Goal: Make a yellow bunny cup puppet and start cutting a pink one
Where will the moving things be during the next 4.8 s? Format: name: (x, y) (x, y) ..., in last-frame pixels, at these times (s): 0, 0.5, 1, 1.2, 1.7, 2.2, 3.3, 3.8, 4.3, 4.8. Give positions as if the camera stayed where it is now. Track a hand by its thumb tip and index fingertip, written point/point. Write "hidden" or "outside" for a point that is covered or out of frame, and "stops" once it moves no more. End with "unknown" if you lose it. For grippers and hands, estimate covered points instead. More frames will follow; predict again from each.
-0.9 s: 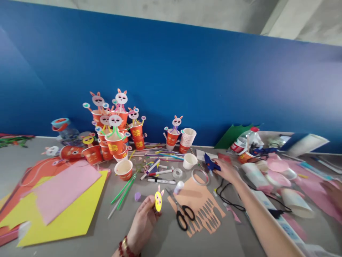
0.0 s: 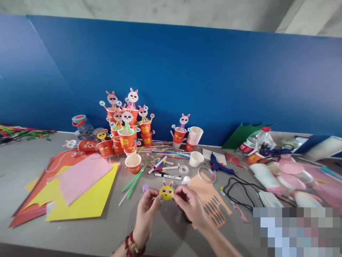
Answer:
yellow paper bunny head: (167, 192) (169, 193) (199, 175) (194, 178) (202, 171) (198, 170) (197, 170) (211, 168) (211, 167) (205, 169)
purple glue stick: (185, 181) (185, 181) (185, 181) (185, 181) (185, 181) (185, 181) (188, 182) (187, 174) (182, 152) (180, 155)
purple glue stick cap: (145, 188) (145, 188) (145, 188) (145, 188) (159, 183) (179, 174) (186, 177) (184, 161) (182, 147) (181, 151)
left hand: (162, 195)/(159, 196) (158, 178)/(156, 183) (153, 174)/(154, 169) (156, 178)/(157, 175) (163, 190)/(165, 183) (184, 176)/(185, 172) (188, 179)/(189, 176) (188, 182)/(189, 176) (183, 155)/(186, 143) (181, 157)/(183, 146)
right hand: (172, 194)/(175, 200) (175, 195)/(178, 202) (203, 183)/(203, 189) (202, 182)/(203, 190) (207, 176)/(206, 182) (203, 175)/(202, 179) (202, 174)/(198, 176) (214, 173)/(212, 175) (214, 172)/(212, 175) (209, 173)/(207, 178)

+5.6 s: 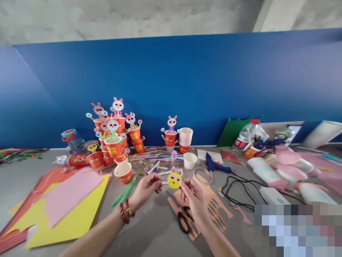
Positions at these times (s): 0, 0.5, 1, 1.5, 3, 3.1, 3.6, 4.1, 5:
yellow paper bunny head: (174, 181) (162, 191) (163, 190) (176, 177) (170, 184) (170, 183) (167, 189) (163, 192) (162, 190)
bundle of green and white straws: (126, 191) (126, 191) (126, 191) (126, 191) (155, 209) (152, 210) (151, 219) stops
left hand: (162, 179)/(161, 182) (157, 192)/(155, 197) (149, 192)/(151, 194) (122, 181)/(125, 181) (158, 199)/(159, 199) (158, 201)/(158, 194) (164, 196)/(162, 185) (162, 194)/(165, 187) (162, 195)/(165, 195)
right hand: (181, 181)/(181, 187) (167, 192)/(171, 199) (167, 192)/(171, 199) (180, 181)/(181, 187) (175, 185)/(176, 190) (175, 185)/(177, 191) (172, 195)/(173, 201) (166, 204)/(166, 206) (168, 191)/(170, 198)

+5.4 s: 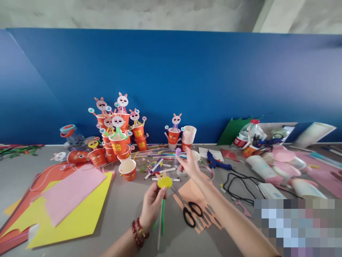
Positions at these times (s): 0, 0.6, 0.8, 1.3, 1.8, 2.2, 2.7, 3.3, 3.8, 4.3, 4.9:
yellow paper bunny head: (165, 183) (154, 180) (157, 178) (152, 173) (157, 174) (165, 180) stops
purple glue stick: (177, 157) (172, 193) (171, 205) (167, 197) (184, 196) (177, 195) (179, 190) (175, 195) (176, 194) (178, 191) (175, 195)
purple glue stick cap: (178, 152) (164, 176) (161, 190) (157, 188) (148, 185) hidden hidden hidden hidden hidden hidden
left hand: (166, 186)/(166, 192) (154, 184)/(154, 173) (159, 184)/(162, 173) (155, 178)/(155, 181) (155, 179)/(155, 183) (162, 185)/(161, 196) (162, 186)/(163, 198) (162, 186)/(163, 198) stops
right hand: (178, 157)/(183, 147) (169, 183)/(168, 163) (164, 195)/(165, 175) (164, 197)/(163, 186) (179, 198)/(181, 190) (175, 198)/(173, 188) (176, 195)/(176, 185) (175, 195)/(174, 187) (176, 195)/(175, 187) (176, 193)/(176, 187) (175, 196)/(174, 190)

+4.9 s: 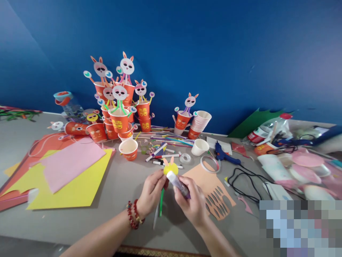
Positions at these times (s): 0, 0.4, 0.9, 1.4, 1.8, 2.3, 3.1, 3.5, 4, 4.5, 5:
yellow paper bunny head: (170, 170) (169, 168) (152, 157) (158, 168) (159, 166) (185, 196) (160, 165) (164, 163) (162, 167) (161, 168) (172, 195)
purple glue stick: (178, 184) (189, 178) (171, 190) (172, 190) (170, 189) (181, 143) stops
purple glue stick cap: hidden (161, 184) (158, 175) (163, 182) (163, 181) (182, 138) stops
large thin white tape roll: (210, 163) (210, 163) (210, 163) (210, 163) (210, 163) (210, 163) (210, 163) (210, 163) (210, 163) (210, 163) (183, 191)
left hand: (166, 174)/(166, 188) (164, 170)/(165, 181) (156, 162)/(155, 166) (160, 170)/(162, 179) (159, 166)/(164, 168) (178, 195)/(175, 208) (156, 167)/(158, 177) (164, 167)/(164, 172) (161, 170)/(159, 179) (160, 171)/(157, 179) (165, 192)/(172, 195)
right hand: (178, 185)/(178, 179) (185, 181)/(186, 174) (171, 193)/(168, 187) (171, 192)/(168, 186) (169, 190)/(167, 184) (179, 143)/(182, 141) (186, 170)/(183, 170) (185, 176)/(181, 168) (187, 174)/(183, 174) (211, 170)/(209, 170) (191, 192)/(190, 195)

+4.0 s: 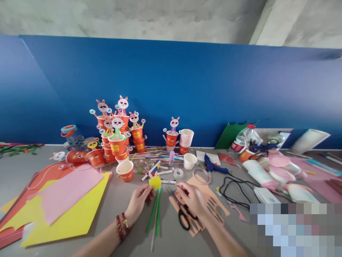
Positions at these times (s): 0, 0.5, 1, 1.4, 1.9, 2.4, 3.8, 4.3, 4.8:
yellow paper bunny head: (155, 182) (155, 183) (163, 205) (168, 222) (172, 221) (169, 215) (169, 214) (171, 225) (163, 197)
large thin white tape roll: (201, 176) (201, 175) (175, 202) (161, 196) (160, 193) (161, 190) (160, 191) (164, 197) (199, 177)
left hand: (154, 185)/(154, 195) (153, 185)/(152, 195) (157, 202)/(164, 206) (160, 216)/(166, 220) (162, 211)/(167, 216) (160, 208)/(165, 212) (162, 209)/(168, 212) (161, 219)/(167, 223) (158, 197)/(160, 207)
right hand: (179, 187)/(176, 188) (201, 182)/(200, 182) (181, 201)/(180, 205) (170, 203)/(171, 193) (171, 198)/(172, 194) (175, 199)/(175, 203) (170, 202)/(170, 206) (177, 201)/(172, 185) (195, 177)/(193, 167)

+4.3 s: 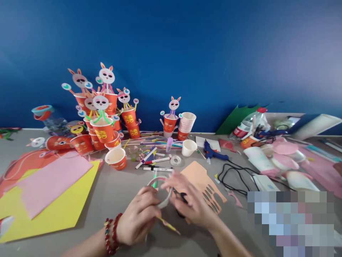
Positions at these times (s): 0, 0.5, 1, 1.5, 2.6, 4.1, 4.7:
yellow paper bunny head: (167, 223) (159, 190) (159, 189) (159, 191) (158, 193) (157, 196) (161, 199)
large thin white tape roll: (159, 192) (199, 166) (193, 167) stops
left hand: (156, 218)/(162, 220) (152, 190)/(155, 200) (154, 189)/(156, 200) (155, 191)/(154, 203) (157, 197)/(158, 206) (155, 199)/(158, 209) (156, 203)/(158, 215)
right hand: (174, 196)/(169, 178) (194, 166)/(193, 155) (166, 191)/(160, 194) (164, 204)/(160, 182) (166, 196)/(165, 175) (163, 198)/(161, 178) (161, 202)/(163, 178)

